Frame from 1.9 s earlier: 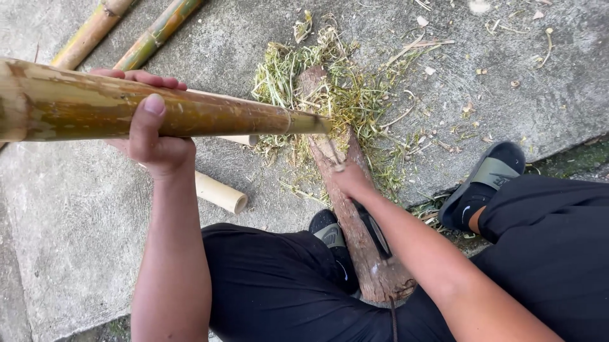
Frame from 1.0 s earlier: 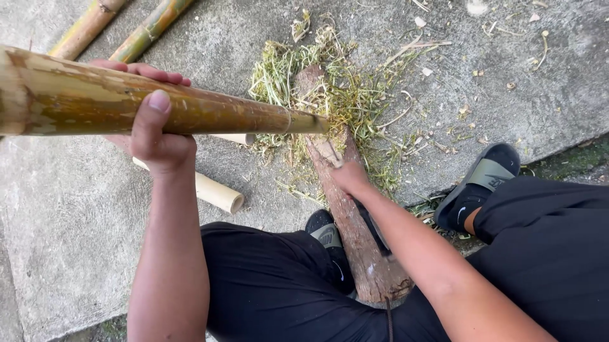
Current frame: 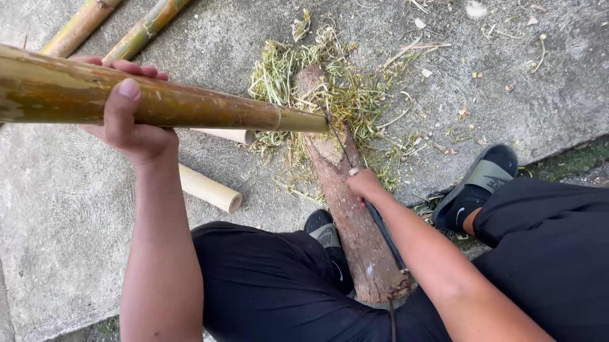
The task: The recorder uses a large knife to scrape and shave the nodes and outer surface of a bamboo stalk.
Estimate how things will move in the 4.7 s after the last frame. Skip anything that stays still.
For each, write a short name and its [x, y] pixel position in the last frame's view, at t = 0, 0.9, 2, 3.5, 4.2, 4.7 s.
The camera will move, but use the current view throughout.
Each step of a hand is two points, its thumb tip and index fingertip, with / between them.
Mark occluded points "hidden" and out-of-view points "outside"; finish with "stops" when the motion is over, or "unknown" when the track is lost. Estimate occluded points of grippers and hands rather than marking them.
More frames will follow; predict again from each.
thick yellow-brown bamboo stalk: [143, 101] [140, 94] [66, 79] [63, 65] [110, 87] [128, 72]
large black-handled knife: [360, 182] [357, 167] [351, 64] [350, 161] [343, 168] [348, 163]
left hand: [126, 83]/[94, 57] [122, 86]/[92, 56] [86, 66]/[68, 55] [119, 61]/[66, 36] [119, 76]/[101, 50] [135, 58]/[111, 36]
right hand: [347, 180]/[351, 187] [349, 172]/[357, 182] [363, 146]/[372, 147] [352, 200]/[353, 194] [350, 172]/[356, 194] [353, 169]/[358, 191]

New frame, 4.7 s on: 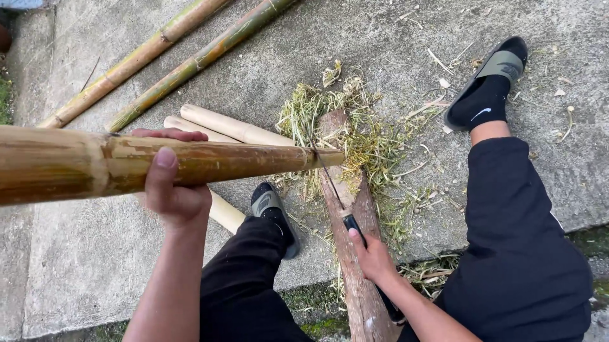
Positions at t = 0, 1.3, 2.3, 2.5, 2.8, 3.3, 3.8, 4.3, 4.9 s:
large black-handled knife: [350, 224] [358, 226] [349, 234] [351, 224] [351, 229] [350, 227] [357, 221] [362, 224] [363, 229]
left hand: [168, 157]/[155, 133] [161, 155]/[150, 135] [154, 152]/[145, 141] [153, 149]/[150, 141] [160, 146]/[150, 140] [161, 152]/[149, 139] [162, 156]/[154, 137] stops
right hand: [354, 232]/[358, 253] [361, 237]/[364, 257] [351, 245]/[358, 261] [350, 239]/[359, 262] [350, 238]/[357, 260] [353, 236]/[360, 258] [356, 235]/[366, 255] [362, 233]/[368, 259] [360, 236]/[367, 260]

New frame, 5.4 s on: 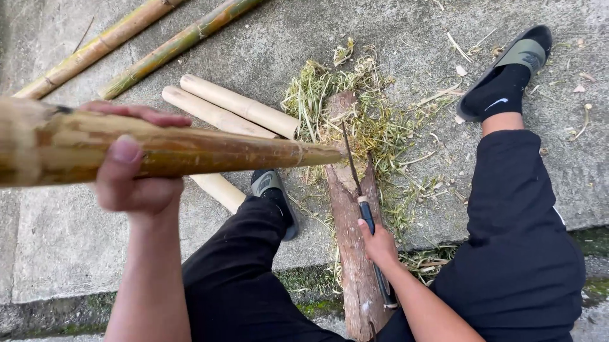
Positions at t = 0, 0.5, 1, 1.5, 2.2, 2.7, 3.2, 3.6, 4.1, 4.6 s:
thick yellow-brown bamboo stalk: [143, 150] [168, 165] [192, 143] [208, 156] [208, 145] [208, 150] [209, 150] [210, 155] [201, 151] [205, 143]
large black-handled knife: [365, 210] [365, 211] [368, 206] [349, 218] [351, 212] [359, 214] [363, 207] [361, 211] [361, 213] [358, 208]
left hand: [124, 144]/[120, 115] [177, 174]/[152, 129] [182, 153]/[157, 108] [233, 153]/[203, 128] [234, 138]/[205, 120] [231, 135]/[204, 117] [237, 146]/[208, 123] [239, 145]/[213, 126] [229, 141]/[199, 119] [235, 139]/[205, 116]
right hand: [361, 223]/[368, 242] [360, 235]/[374, 230] [364, 213]/[362, 224] [347, 218]/[345, 223] [352, 210]/[353, 224] [357, 212]/[358, 221] [357, 208]/[358, 225] [357, 210]/[359, 225] stops

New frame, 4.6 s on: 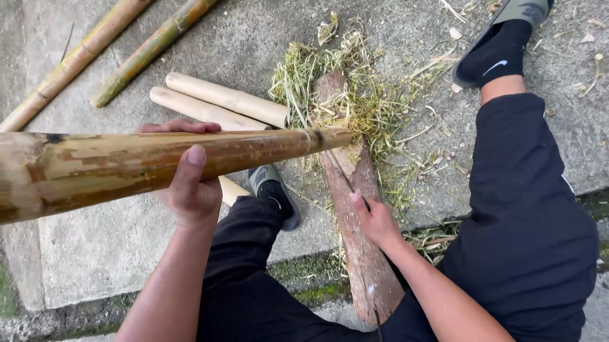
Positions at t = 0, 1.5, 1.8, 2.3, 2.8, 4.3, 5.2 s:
thick yellow-brown bamboo stalk: [167, 161] [167, 162] [168, 164] [168, 158] [166, 161] [154, 153] [154, 142]
left hand: [197, 152]/[164, 131] [195, 160]/[166, 128] [197, 161]/[169, 129] [199, 155]/[167, 125] [189, 150]/[163, 125] [168, 149]/[148, 121] [169, 138]/[152, 114]
right hand: [354, 202]/[361, 218] [356, 203]/[358, 220] [360, 200]/[356, 217] [355, 204]/[359, 220] [354, 201]/[357, 219] [366, 192]/[369, 218] [362, 198]/[365, 223]

